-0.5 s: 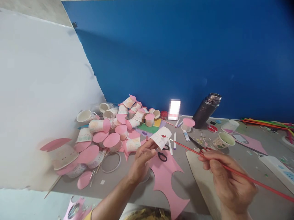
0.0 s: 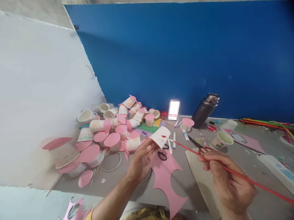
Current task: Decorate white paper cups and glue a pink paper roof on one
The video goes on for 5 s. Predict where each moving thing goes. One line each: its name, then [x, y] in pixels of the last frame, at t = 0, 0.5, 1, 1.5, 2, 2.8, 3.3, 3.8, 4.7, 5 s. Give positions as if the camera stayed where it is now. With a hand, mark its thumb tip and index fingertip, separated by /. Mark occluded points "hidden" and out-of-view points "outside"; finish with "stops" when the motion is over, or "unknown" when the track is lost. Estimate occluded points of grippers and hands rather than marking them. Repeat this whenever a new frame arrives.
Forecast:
white paper cup with drawn face: [161, 136] [161, 138] [161, 138] [160, 138] [160, 139] [158, 139] [158, 140] [157, 139] stops
long red stick with swab tip: [227, 169] [231, 171] [233, 173] [237, 176] [233, 180] [236, 184] [230, 186] [234, 188] [241, 186] [251, 182]
left hand: [152, 146]/[160, 135] [146, 143]/[155, 138] [145, 142]/[155, 137] [142, 142]/[149, 138] [141, 143]/[152, 138] [141, 144]/[152, 136] [140, 145]/[148, 139] [139, 145]/[150, 137] [140, 146]/[150, 138] [138, 145]/[148, 137]
right hand: [210, 161]/[204, 158] [214, 163]/[207, 160] [217, 165]/[210, 161] [220, 168]/[214, 164] [210, 167]/[203, 164] [215, 171]/[210, 169] [205, 173]/[199, 170] [212, 175]/[206, 173] [223, 177]/[219, 173] [231, 169]/[225, 166]

